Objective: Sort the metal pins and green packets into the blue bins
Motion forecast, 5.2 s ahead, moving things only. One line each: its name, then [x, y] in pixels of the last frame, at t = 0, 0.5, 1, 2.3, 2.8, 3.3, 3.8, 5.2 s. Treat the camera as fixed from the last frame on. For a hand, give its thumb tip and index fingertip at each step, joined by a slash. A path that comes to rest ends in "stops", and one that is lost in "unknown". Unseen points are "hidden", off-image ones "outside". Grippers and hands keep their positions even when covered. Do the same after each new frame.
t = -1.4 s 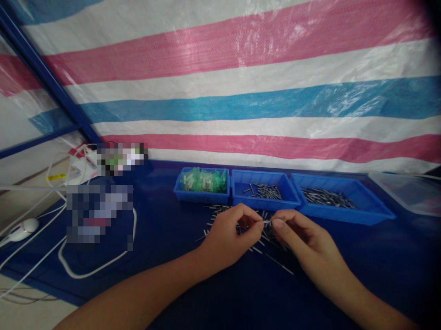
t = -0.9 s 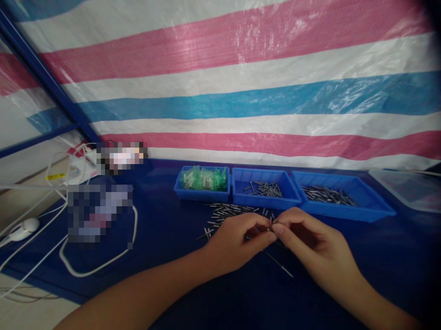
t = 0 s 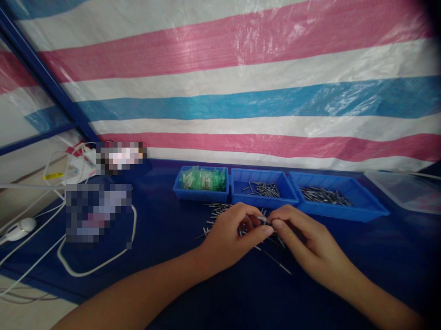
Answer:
pile of metal pins: [243, 226] [243, 226] [243, 226] [243, 226] [243, 226] [247, 223] [244, 222] [276, 237]
metal pin: hidden hidden hidden [269, 215] [317, 185] hidden hidden hidden
left hand: [271, 231]/[264, 221] [266, 250]/[267, 229] [273, 248]/[270, 246] [266, 220]/[269, 217] [253, 236]/[250, 210] [229, 248]/[221, 207] [241, 236]/[229, 204] [284, 261]/[273, 223]
right hand: [277, 224]/[271, 228] [326, 184]/[330, 185] [280, 226]/[273, 232] [278, 224]/[274, 223] [325, 185]/[322, 191] [279, 250]/[274, 222] [261, 253]/[254, 220] unknown

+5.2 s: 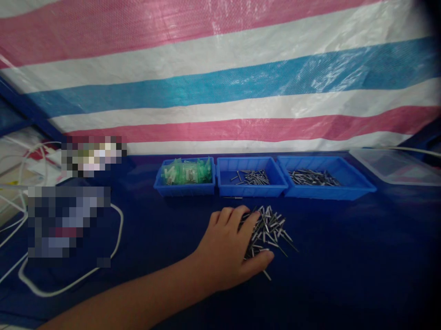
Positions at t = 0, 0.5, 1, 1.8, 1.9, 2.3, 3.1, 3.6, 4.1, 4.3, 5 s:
pile of metal pins: [262, 231] [257, 232] [250, 228] [263, 231] stops
left hand: [271, 256]/[259, 216] [264, 263]/[250, 213] [248, 229]/[248, 204] [243, 214]/[245, 212] [242, 214]/[244, 211] [242, 217]/[246, 214] [234, 216]/[241, 214] [238, 218]/[238, 218] [248, 216]/[246, 210] [246, 216]/[246, 212] [247, 217]/[248, 216]

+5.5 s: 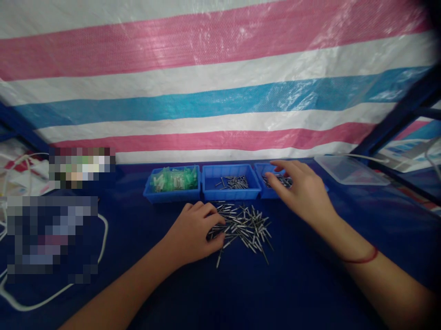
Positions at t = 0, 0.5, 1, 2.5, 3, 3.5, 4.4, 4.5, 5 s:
metal pin: hidden hidden [229, 215] [269, 177] hidden hidden hidden hidden hidden
metal pin: hidden hidden hidden hidden hidden [227, 222] [224, 222] [229, 212] hidden
left hand: [223, 235]/[224, 226] [230, 234]/[225, 226] [222, 218]/[223, 219] [234, 243]/[231, 236] [228, 240]/[223, 236] [229, 228]/[227, 226] [231, 228]/[224, 223] [233, 232]/[227, 213] [234, 255]/[230, 244]
right hand: [270, 176]/[270, 165] [243, 207]/[238, 204] [237, 218]/[234, 214] [273, 177]/[274, 177] [236, 221]/[236, 226] [230, 224]/[229, 229] [232, 221]/[232, 226] [241, 211]/[241, 216] [273, 176]/[278, 175]

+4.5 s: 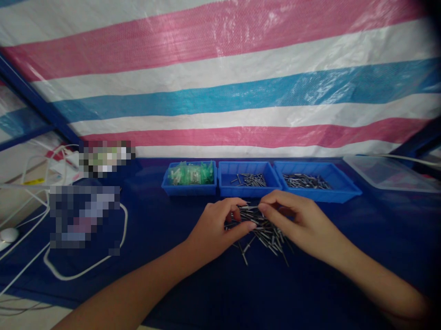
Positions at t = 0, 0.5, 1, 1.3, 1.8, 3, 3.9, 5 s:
metal pin: hidden hidden hidden [249, 216] [248, 213] [286, 170] hidden hidden
left hand: [254, 228]/[247, 209] [253, 251]/[248, 239] [245, 228]/[242, 226] [245, 220]/[246, 220] [250, 225]/[245, 223] [256, 246]/[249, 225] [244, 220]/[242, 220] [248, 221]/[246, 220]
right hand: [263, 206]/[262, 212] [298, 173]/[303, 173] [258, 232]/[249, 232] [256, 220]/[252, 224] [252, 215]/[253, 217] [299, 174]/[300, 179] [253, 228]/[245, 224] [255, 218]/[250, 220]

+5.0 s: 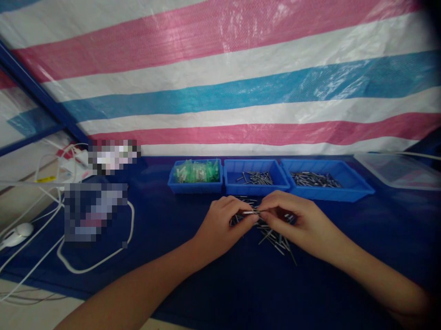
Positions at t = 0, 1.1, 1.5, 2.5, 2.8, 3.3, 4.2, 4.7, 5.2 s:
metal pin: hidden hidden [254, 210] [256, 204] [308, 159] hidden hidden hidden hidden
metal pin: hidden hidden hidden hidden hidden hidden hidden [250, 222] [250, 211]
left hand: [256, 218]/[253, 217] [246, 214]/[246, 216] [252, 217]/[251, 218] [258, 221]/[253, 211] [244, 218]/[249, 213] [243, 219]/[244, 219] [244, 220]/[246, 220] [246, 224]/[242, 223] [244, 213]/[245, 216]
right hand: [264, 215]/[258, 217] [264, 221]/[260, 220] [260, 211]/[258, 214] [269, 207]/[264, 209] [315, 167]/[313, 170] [275, 199]/[274, 199] [252, 235]/[250, 234] [257, 227]/[253, 231] [258, 215]/[253, 219]

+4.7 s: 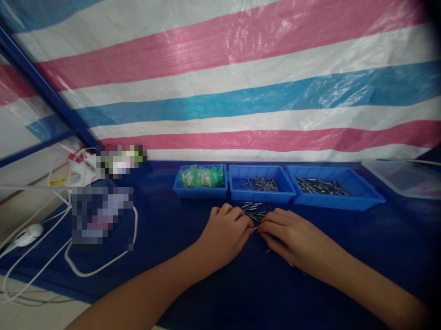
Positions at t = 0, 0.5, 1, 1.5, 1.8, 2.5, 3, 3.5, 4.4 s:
metal pin: [257, 228] [257, 217] [263, 214] [263, 217] [293, 177] hidden hidden hidden hidden
left hand: [253, 230]/[249, 230] [251, 219]/[252, 222] [261, 224]/[263, 222] [262, 223]/[258, 223] [254, 216]/[255, 208] [263, 232]/[259, 213] [258, 242]/[255, 221] [263, 229]/[262, 214] [257, 215]/[259, 213]
right hand: [265, 234]/[260, 238] [265, 222]/[260, 225] [269, 216]/[264, 219] [271, 219]/[267, 221] [307, 183]/[305, 190] [280, 218]/[281, 219] [285, 225]/[287, 225] [279, 215]/[267, 213] [265, 218]/[261, 222]

